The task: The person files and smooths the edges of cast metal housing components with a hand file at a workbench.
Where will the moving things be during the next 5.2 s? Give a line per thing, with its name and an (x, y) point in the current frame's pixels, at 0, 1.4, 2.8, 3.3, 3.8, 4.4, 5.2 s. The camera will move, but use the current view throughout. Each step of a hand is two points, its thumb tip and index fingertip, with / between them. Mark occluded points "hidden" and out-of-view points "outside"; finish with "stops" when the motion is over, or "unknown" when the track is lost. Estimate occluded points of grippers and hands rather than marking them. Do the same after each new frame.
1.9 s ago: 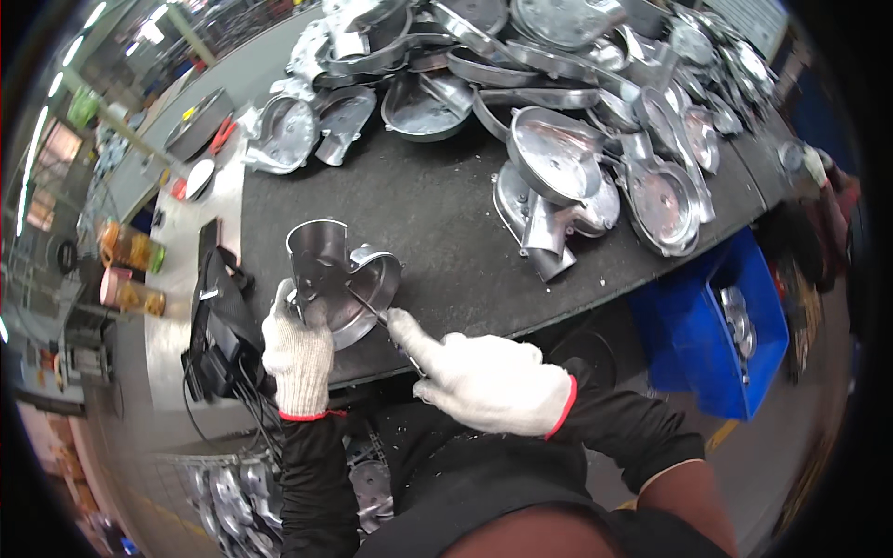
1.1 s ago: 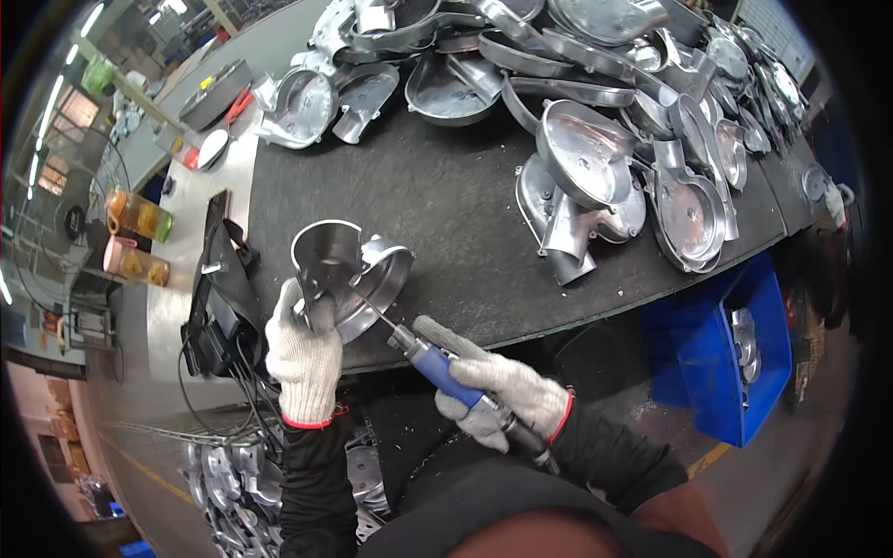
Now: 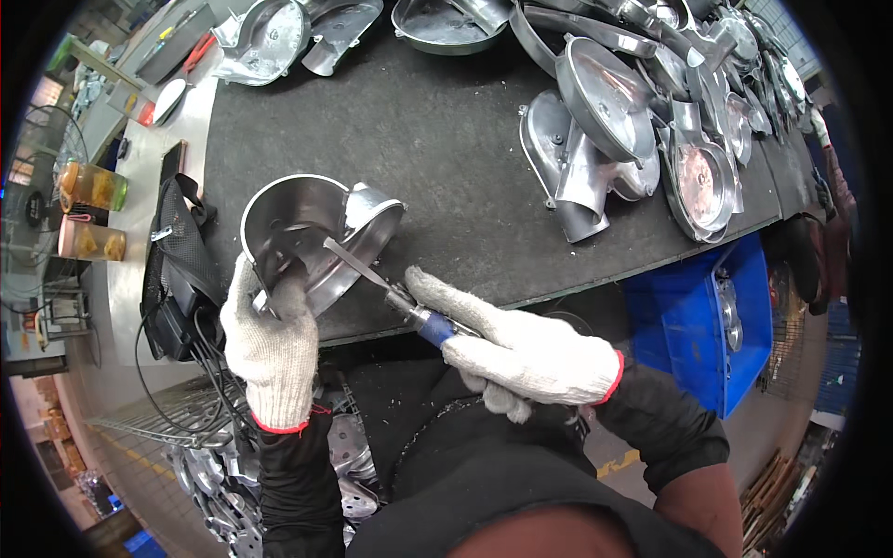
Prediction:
cast metal housing: (318, 244) (341, 235) (314, 277) (320, 274) (333, 278) (340, 297) (359, 271)
blue-handled pneumatic file: (426, 321) (462, 296) (474, 341) (475, 335) (455, 298) (467, 342) (499, 328)
left hand: (287, 269)/(269, 246) (292, 272)/(273, 236) (274, 276)/(247, 233) (280, 286)/(249, 245) (277, 277)/(258, 235) (279, 346)/(269, 273) (287, 272)/(282, 203)
right hand: (448, 350)/(435, 284) (500, 346)/(434, 308) (489, 398)/(473, 301) (495, 378)/(472, 288) (492, 338)/(430, 291) (507, 373)/(468, 296) (529, 363)/(492, 288)

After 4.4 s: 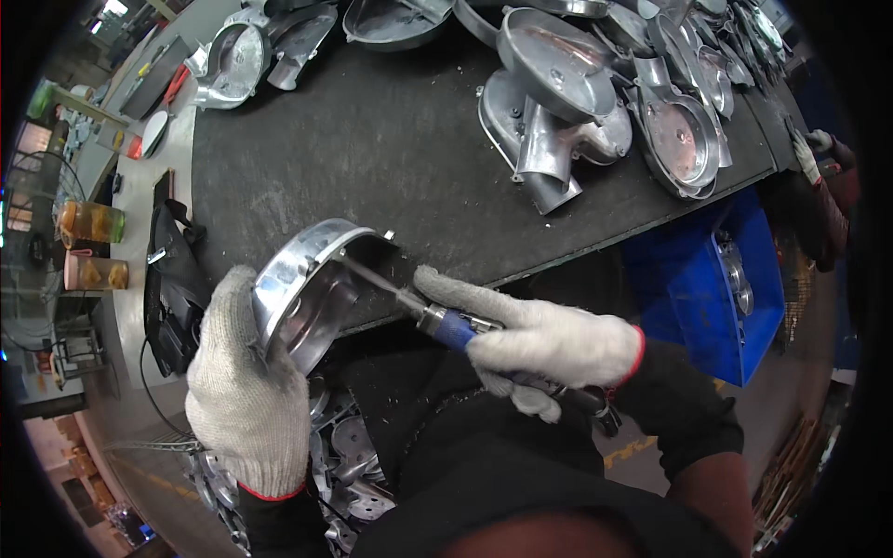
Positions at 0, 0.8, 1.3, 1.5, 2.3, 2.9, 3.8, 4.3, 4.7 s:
cast metal housing: (310, 289) (325, 261) (306, 274) (306, 275) (329, 266) (271, 308) (298, 347) (304, 359) (301, 362)
blue-handled pneumatic file: (441, 324) (471, 306) (465, 326) (455, 300) (488, 288) (478, 369) (505, 316) (471, 342) (459, 349)
left hand: (259, 340)/(241, 271) (255, 268)/(245, 205) (247, 294)/(230, 239) (244, 297)/(227, 241) (279, 287)/(261, 220) (228, 329)/(200, 306) (256, 397)/(229, 384) (269, 413)/(236, 397) (258, 415)/(226, 396)
right hand: (484, 351)/(439, 277) (504, 338)/(463, 267) (481, 366)/(436, 283) (480, 357)/(421, 309) (501, 349)/(453, 278) (518, 396)/(473, 327) (523, 355)/(508, 288) (492, 349)/(464, 310) (482, 358)/(455, 318)

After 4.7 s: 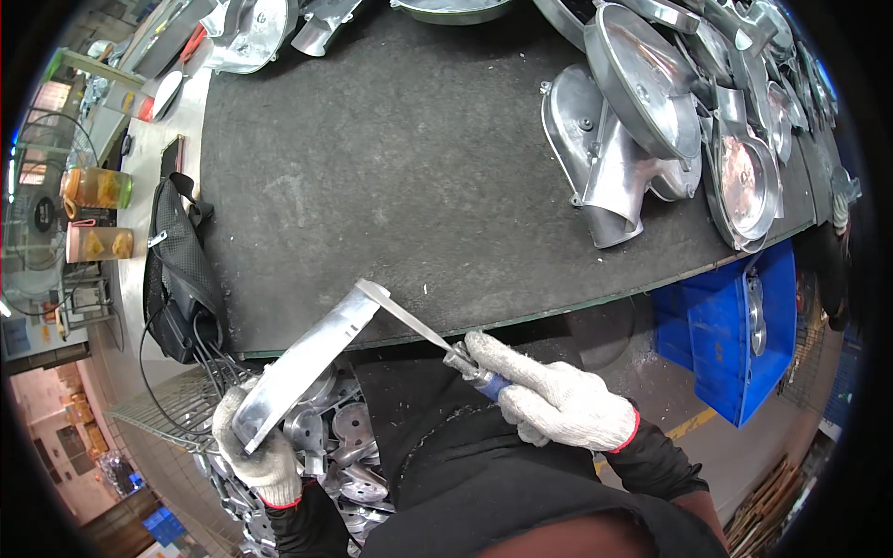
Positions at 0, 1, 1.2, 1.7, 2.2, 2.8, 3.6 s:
blue-handled pneumatic file: (483, 378) (471, 397) (471, 403) (469, 412) (492, 361) (511, 381) (496, 357)
left hand: (262, 415)/(230, 396) (261, 405)/(236, 391) (260, 407)/(234, 394) (254, 411)/(237, 392) (259, 409)/(233, 384) (270, 410)/(241, 389) (279, 413)/(249, 392)
right hand: (506, 394)/(481, 340) (494, 419)/(470, 359) (501, 411)/(463, 362) (510, 407)/(455, 361) (517, 411)/(481, 354) (523, 395)/(502, 335) (526, 406)/(486, 342)

